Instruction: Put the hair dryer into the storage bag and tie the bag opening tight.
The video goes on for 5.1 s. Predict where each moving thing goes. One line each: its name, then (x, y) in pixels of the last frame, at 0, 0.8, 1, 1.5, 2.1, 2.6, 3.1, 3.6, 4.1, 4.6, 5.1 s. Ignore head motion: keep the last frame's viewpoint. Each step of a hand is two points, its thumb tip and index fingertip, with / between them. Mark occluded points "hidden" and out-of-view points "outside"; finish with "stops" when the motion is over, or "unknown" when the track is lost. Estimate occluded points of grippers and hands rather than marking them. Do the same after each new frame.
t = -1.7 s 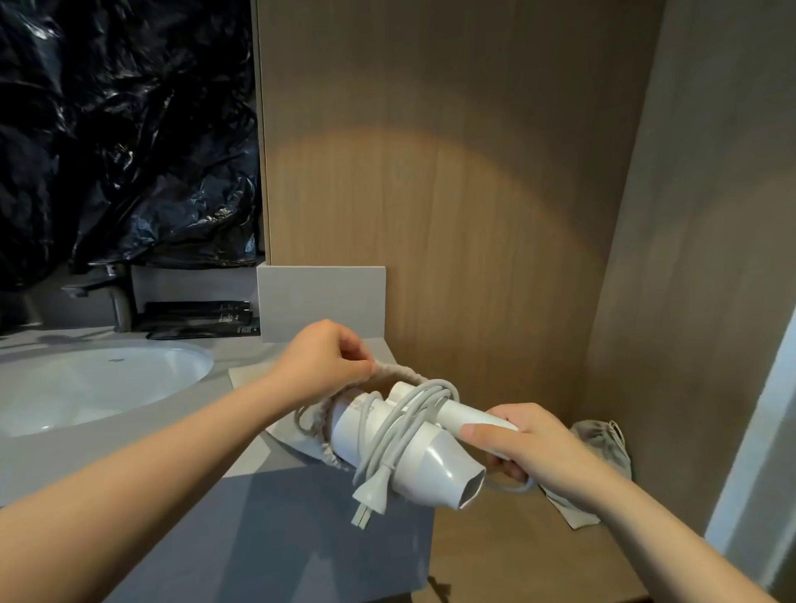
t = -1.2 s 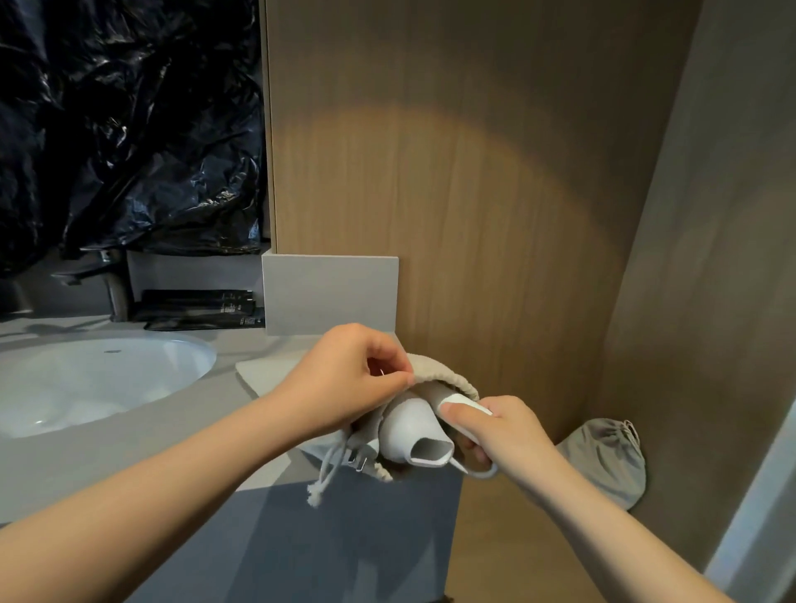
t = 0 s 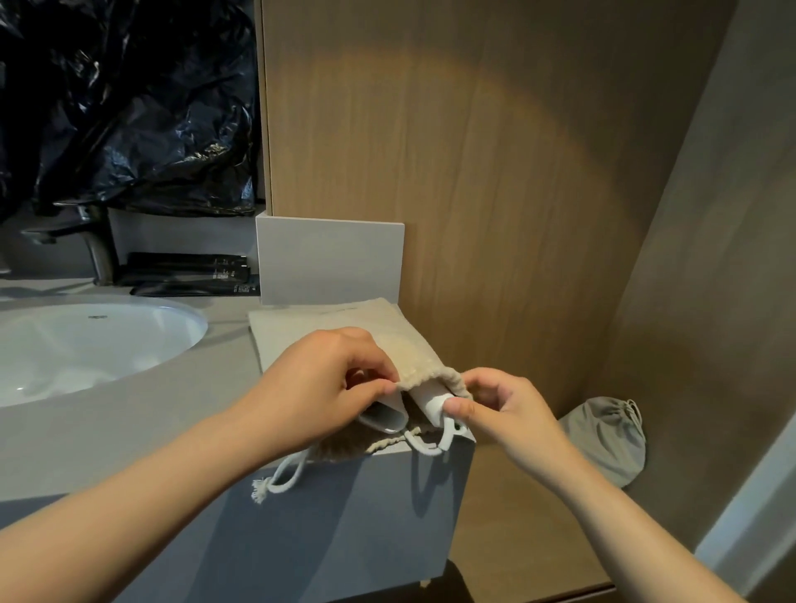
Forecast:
white hair dryer: (404, 408) (385, 422) (385, 422) (385, 422) hidden hidden hidden hidden hidden hidden hidden
beige drawstring storage bag: (354, 342) (359, 372) (356, 378) (360, 374) (370, 265) (369, 267) (380, 284) (385, 305) (384, 301) (372, 296) (366, 280)
left hand: (398, 385)/(402, 386) (285, 435)/(273, 447) (267, 447)/(237, 478) (284, 423)/(271, 466) (258, 128)/(263, 172) (186, 104)/(197, 140) (250, 109)/(253, 117) (321, 207)/(312, 220) (331, 212)/(300, 222) (285, 190)/(267, 213) (302, 126)/(301, 144)
right hand: (443, 400)/(441, 395) (495, 425)/(497, 445) (515, 424)/(518, 449) (469, 432)/(471, 448) (494, 168)/(483, 179) (541, 155)/(532, 155) (524, 165)/(518, 157) (438, 227)/(440, 233) (432, 221)/(448, 239) (442, 198)/(444, 219) (443, 144)/(429, 151)

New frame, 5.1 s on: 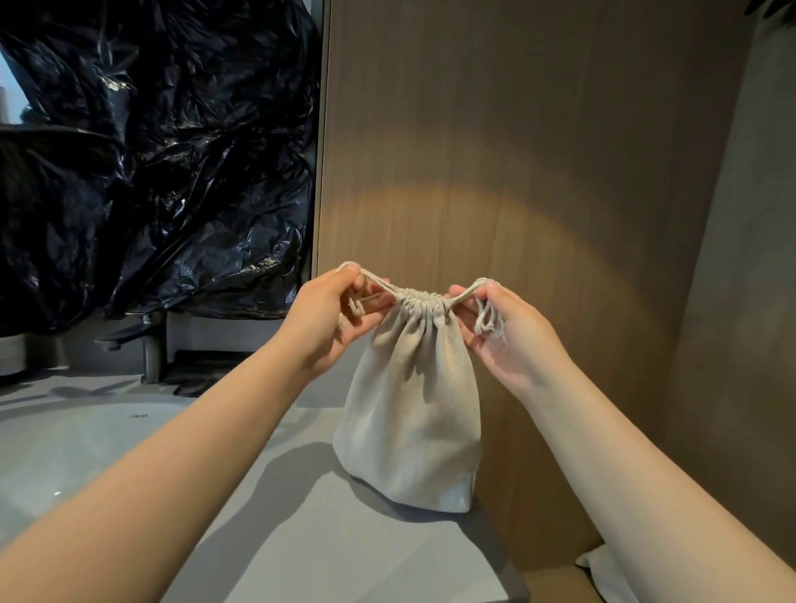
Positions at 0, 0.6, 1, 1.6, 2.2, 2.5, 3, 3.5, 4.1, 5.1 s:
beige drawstring storage bag: (413, 410) (375, 361) (370, 396) (370, 521) (365, 545) (370, 520) (373, 530) (369, 524) (377, 523) (393, 553)
left hand: (359, 269)/(360, 289) (334, 240)/(351, 253) (322, 276)/(331, 300) (322, 460)/(325, 495) outside outside outside outside outside outside
right hand: (483, 285)/(472, 294) (438, 254)/(428, 260) (445, 292)/(433, 305) (471, 477)/(453, 511) outside outside outside outside outside outside

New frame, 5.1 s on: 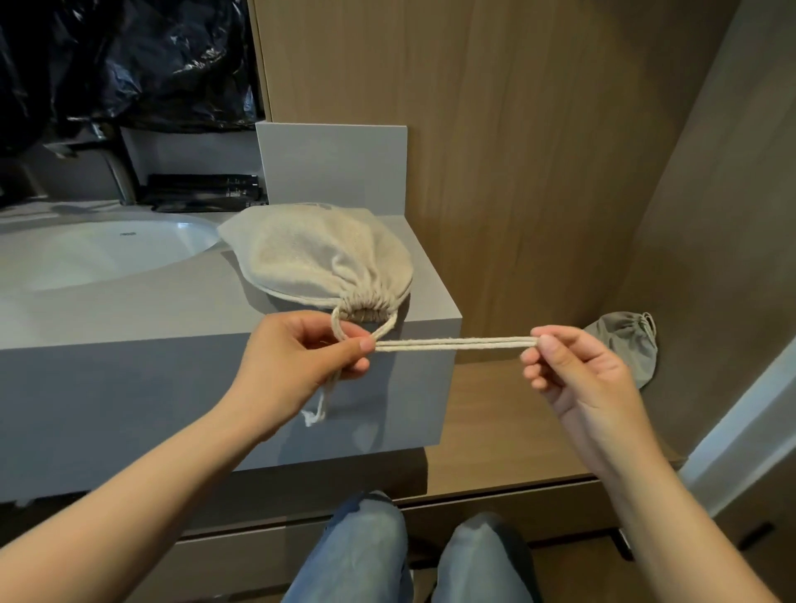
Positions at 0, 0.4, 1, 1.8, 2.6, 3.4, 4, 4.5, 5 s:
beige drawstring storage bag: (321, 255) (307, 263) (302, 264) (299, 266) (305, 268) (305, 266) (307, 272) (304, 263) (398, 178)
left hand: (368, 342)/(370, 339) (345, 375)/(346, 366) (340, 384)/(345, 370) (326, 394)/(326, 389) (322, 387)/(328, 376) (315, 396)/(323, 378) (307, 379)/(313, 375) (282, 373)/(289, 368) (362, 260)/(359, 230)
right hand: (552, 345)/(533, 334) (412, 361)/(402, 348) (369, 349)/(375, 343) (347, 357)/(368, 355) (360, 375)/(344, 354) (363, 393)/(352, 351) (416, 348)/(423, 343) (350, 304)/(346, 327) (478, 66)/(472, 109)

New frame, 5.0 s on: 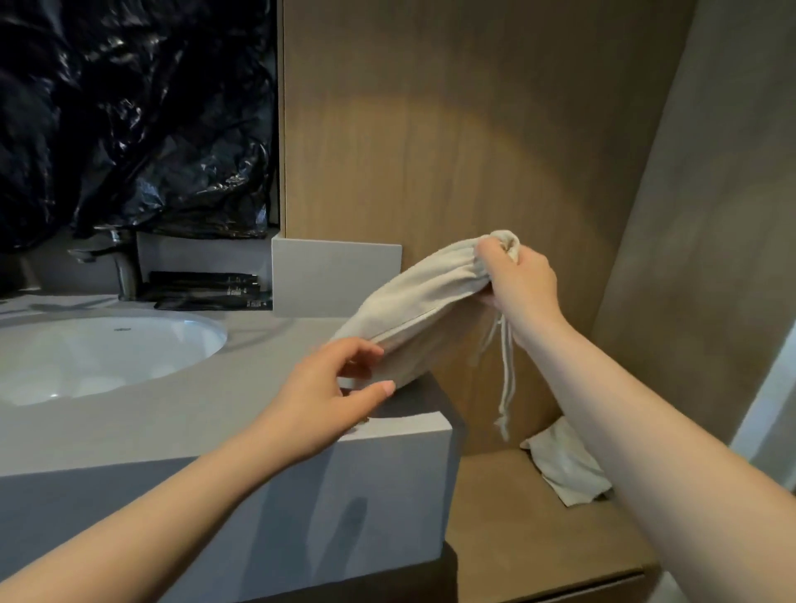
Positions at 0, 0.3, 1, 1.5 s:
beige drawstring storage bag: (417, 313) (525, 325) (594, 464) (550, 445)
left hand: (389, 384)/(387, 359) (472, 339)/(472, 326) (563, 416)/(552, 409) (521, 439)/(512, 434)
right hand: (482, 242)/(475, 266) (545, 208)/(558, 235) (589, 415)/(615, 418) (556, 409)/(573, 415)

